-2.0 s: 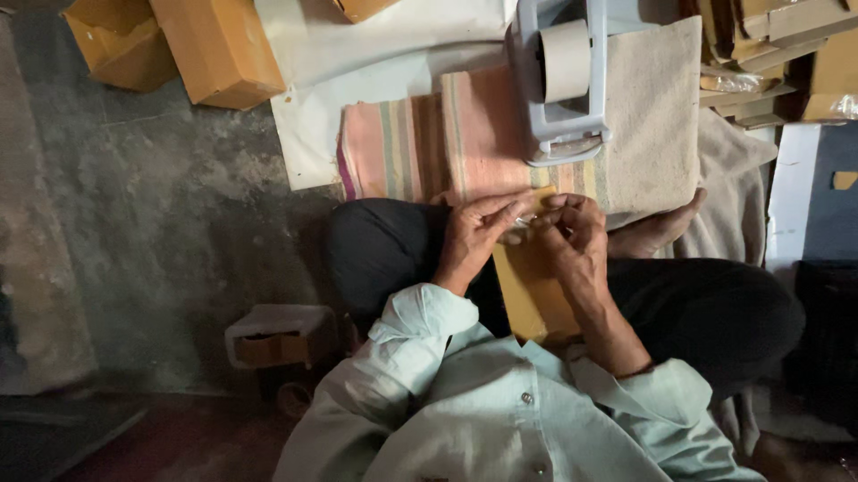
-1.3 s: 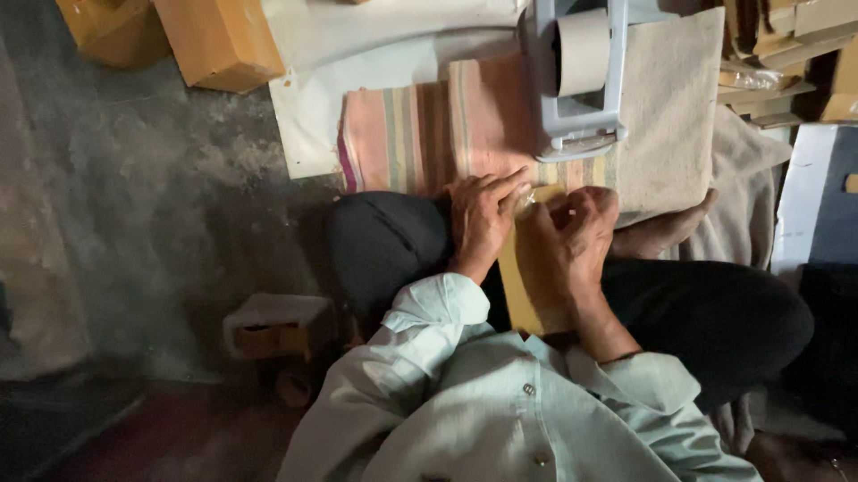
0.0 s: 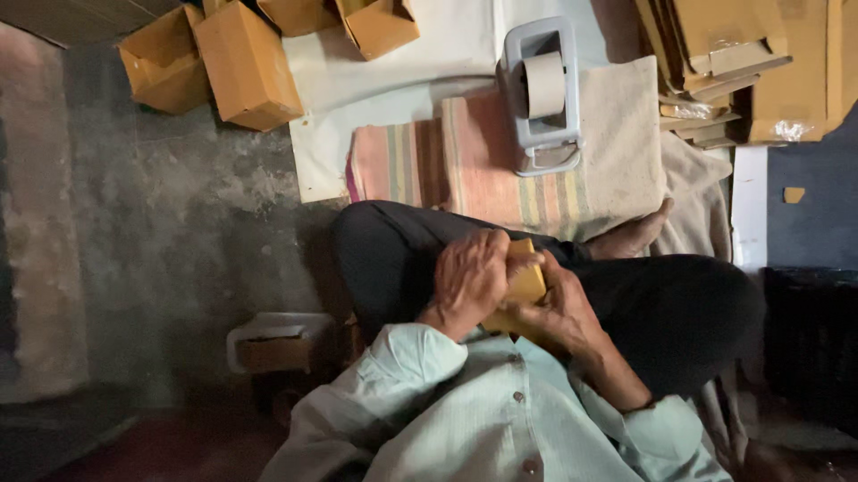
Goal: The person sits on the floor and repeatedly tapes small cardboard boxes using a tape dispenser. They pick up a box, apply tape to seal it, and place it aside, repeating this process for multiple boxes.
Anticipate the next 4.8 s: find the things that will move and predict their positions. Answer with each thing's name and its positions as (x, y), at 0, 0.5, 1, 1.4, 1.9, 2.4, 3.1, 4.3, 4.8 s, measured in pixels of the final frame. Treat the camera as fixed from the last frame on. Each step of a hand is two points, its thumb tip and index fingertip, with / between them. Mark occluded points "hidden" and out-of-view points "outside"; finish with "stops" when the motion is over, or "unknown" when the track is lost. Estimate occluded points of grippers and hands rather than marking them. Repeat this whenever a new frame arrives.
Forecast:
small brown cardboard box: (520, 288) (516, 292) (516, 289) (645, 233) hidden hidden hidden hidden hidden
small brown cardboard box: hidden hidden hidden hidden hidden (838, 75) (546, 218) (552, 286) (553, 294)
left hand: (529, 256)/(499, 252) (529, 254)/(500, 247) (522, 263)/(496, 236) (494, 255)/(471, 208) (496, 216)/(486, 211) (498, 215)/(489, 219) (540, 271)/(533, 220) (540, 200)/(508, 189) (521, 204)/(506, 198)
right hand: (511, 309)/(516, 274) (516, 317)/(524, 291) (514, 314)/(525, 298) (657, 261)/(651, 247) (811, 113)/outside outside (620, 230)/(653, 175) (577, 229)/(586, 196) (571, 236)/(582, 212)

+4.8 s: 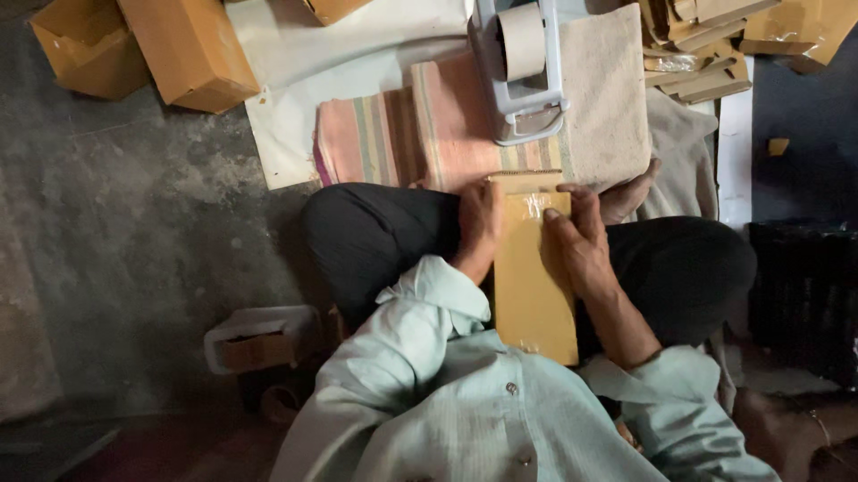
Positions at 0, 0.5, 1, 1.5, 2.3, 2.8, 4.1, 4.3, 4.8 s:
small brown cardboard box: (534, 272) (522, 259) (519, 263) (519, 255) (517, 254) (529, 256) (511, 240) stops
left hand: (495, 179)/(480, 173) (513, 170)/(501, 184) (485, 187)/(487, 173) (499, 175)/(505, 181) (510, 183)/(511, 187) (541, 174)/(537, 166) (505, 155)/(522, 144) (502, 144)/(525, 143) (527, 142)/(534, 149)
right hand: (550, 212)/(560, 186) (551, 199)/(563, 179) (554, 192)/(558, 171) (553, 176)/(540, 176) (540, 180)/(535, 182) (546, 182)/(551, 168) (536, 158)/(556, 145) (532, 165)/(558, 148) (536, 178)/(560, 165)

